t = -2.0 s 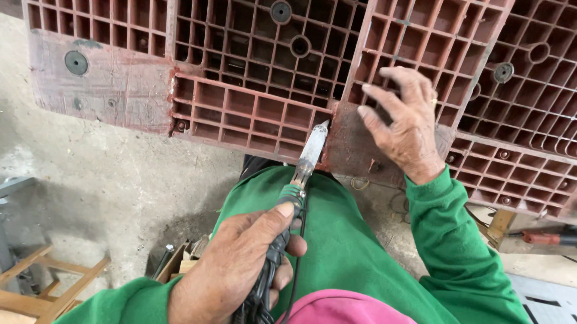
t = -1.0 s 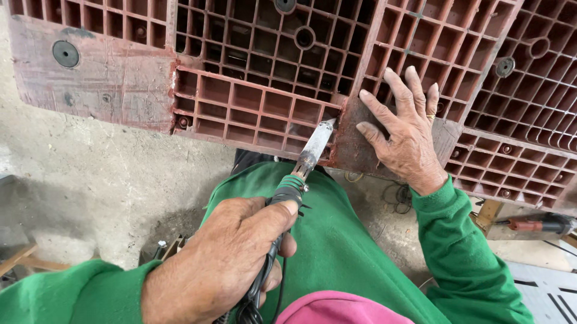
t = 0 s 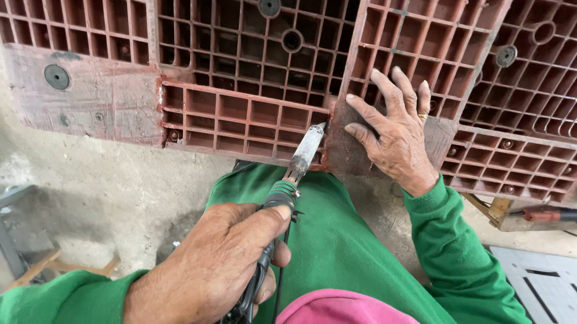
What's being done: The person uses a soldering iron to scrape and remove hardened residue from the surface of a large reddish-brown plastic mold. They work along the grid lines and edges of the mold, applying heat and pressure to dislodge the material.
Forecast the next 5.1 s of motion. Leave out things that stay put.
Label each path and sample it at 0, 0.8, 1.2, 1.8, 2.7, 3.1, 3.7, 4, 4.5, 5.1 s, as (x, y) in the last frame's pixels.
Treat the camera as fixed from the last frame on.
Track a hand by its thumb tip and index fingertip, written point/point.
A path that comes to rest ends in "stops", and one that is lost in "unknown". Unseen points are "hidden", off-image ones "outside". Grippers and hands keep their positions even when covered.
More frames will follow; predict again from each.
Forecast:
soldering iron with green and black handle: (283, 190) (268, 211) (267, 216) (259, 209) (260, 200) (247, 203) (240, 208) (243, 207) (233, 197) (231, 189)
left hand: (283, 209)/(274, 258) (256, 233)/(258, 267) (270, 234)/(255, 273) (265, 232)/(237, 265) (254, 245)/(241, 247) (235, 252)/(213, 229) (206, 243)/(212, 199) (217, 240)/(218, 202) (208, 232)/(206, 206) (202, 231)/(203, 196)

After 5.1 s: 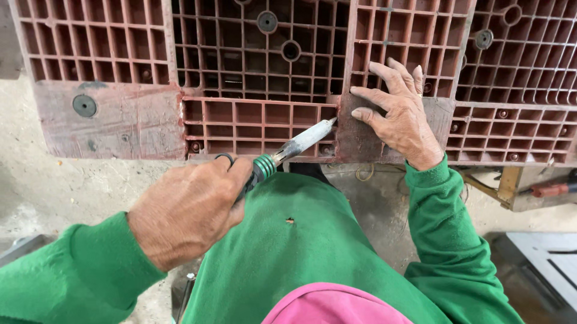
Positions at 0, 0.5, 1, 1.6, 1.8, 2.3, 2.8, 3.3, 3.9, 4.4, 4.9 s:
soldering iron with green and black handle: (264, 167) (264, 170) (276, 171) (271, 149) (273, 143) (286, 151) (286, 170) (287, 184) (285, 180) stops
left hand: (241, 208)/(238, 176) (246, 210)/(239, 168) (257, 207)/(251, 169) (257, 184)/(239, 171) (244, 178)/(222, 172) (263, 191)/(245, 193) (273, 212)/(256, 197) (283, 228)/(269, 183) (278, 218)/(262, 194) (280, 216)/(265, 186) (284, 218)/(267, 181)

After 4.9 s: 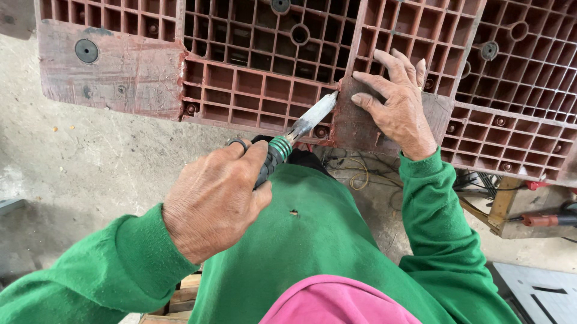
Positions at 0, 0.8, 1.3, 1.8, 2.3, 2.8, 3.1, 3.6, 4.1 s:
soldering iron with green and black handle: (280, 148) (285, 149) (311, 142) (319, 142) (321, 144) (318, 146) (306, 148) (280, 142) (267, 124)
left hand: (269, 187)/(258, 149) (287, 181)/(280, 178) (313, 164)/(312, 189) (324, 164)/(322, 194) (329, 167)/(325, 190) (327, 168)/(322, 195) (310, 176)/(307, 198) (277, 178)/(255, 166) (246, 163)/(237, 127)

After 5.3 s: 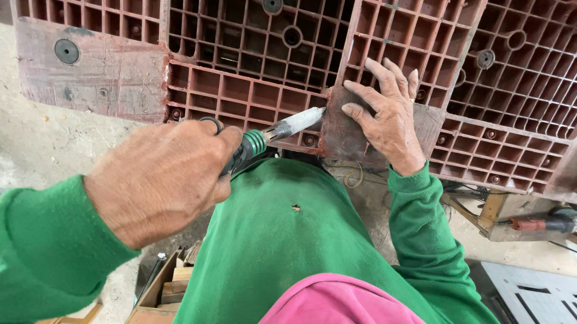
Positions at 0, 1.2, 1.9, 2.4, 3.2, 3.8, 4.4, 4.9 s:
soldering iron with green and black handle: (254, 141) (262, 120) (235, 174) (248, 199) (305, 221) (289, 225) (282, 226) (298, 228)
left hand: (232, 183)/(219, 141) (207, 143)/(194, 131) (223, 216)/(217, 207) (243, 240)/(223, 234) (315, 247)/(315, 257) (288, 256)/(292, 260) (258, 82)/(289, 61) (296, 87)/(285, 85)
right hand: (343, 111)/(347, 87) (344, 111)/(348, 88) (347, 102)/(348, 82) (343, 102)/(345, 82) (387, 118)/(388, 101) (287, 273)/(285, 239) (271, 254)/(272, 234) (285, 262)/(293, 239)

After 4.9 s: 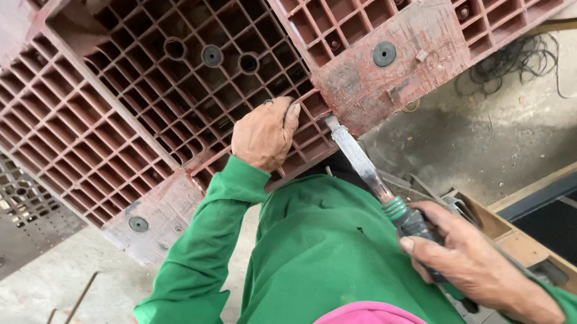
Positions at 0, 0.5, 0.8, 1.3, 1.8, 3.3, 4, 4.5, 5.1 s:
soldering iron with green and black handle: (396, 209) (403, 211) (399, 216) (383, 241) (361, 254) (345, 264) (347, 234) (349, 228) (347, 226)
left hand: (297, 109)/(289, 113) (306, 108)/(302, 103) (305, 107)/(302, 101) (315, 139)/(304, 103) (303, 125)/(304, 105) (318, 139)/(305, 105) (314, 138)/(312, 120) (312, 140)/(305, 121) (312, 135)/(305, 119)
right hand: (405, 246)/(401, 219) (414, 247)/(412, 225) (414, 258)/(412, 234) (365, 265)/(372, 247) (343, 275)/(360, 246) (335, 292)/(360, 263) (333, 265)/(360, 232) (337, 259)/(361, 226) (338, 262)/(360, 226)

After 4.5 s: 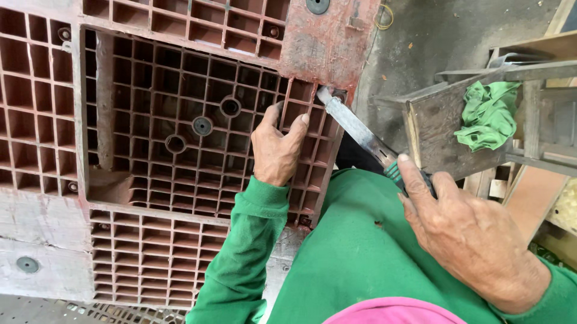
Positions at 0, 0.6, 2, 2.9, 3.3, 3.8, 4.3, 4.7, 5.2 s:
soldering iron with green and black handle: (397, 170) (392, 170) (405, 163) (389, 171) (383, 171) (397, 164) (400, 156) (446, 167) (420, 181)
right hand: (405, 206)/(407, 161) (407, 209)/(404, 162) (426, 207)/(413, 156) (407, 223)/(408, 172) (398, 219)/(401, 169) (416, 217)/(408, 159) (428, 205)/(414, 152) (462, 216)/(463, 161) (437, 229)/(433, 179)

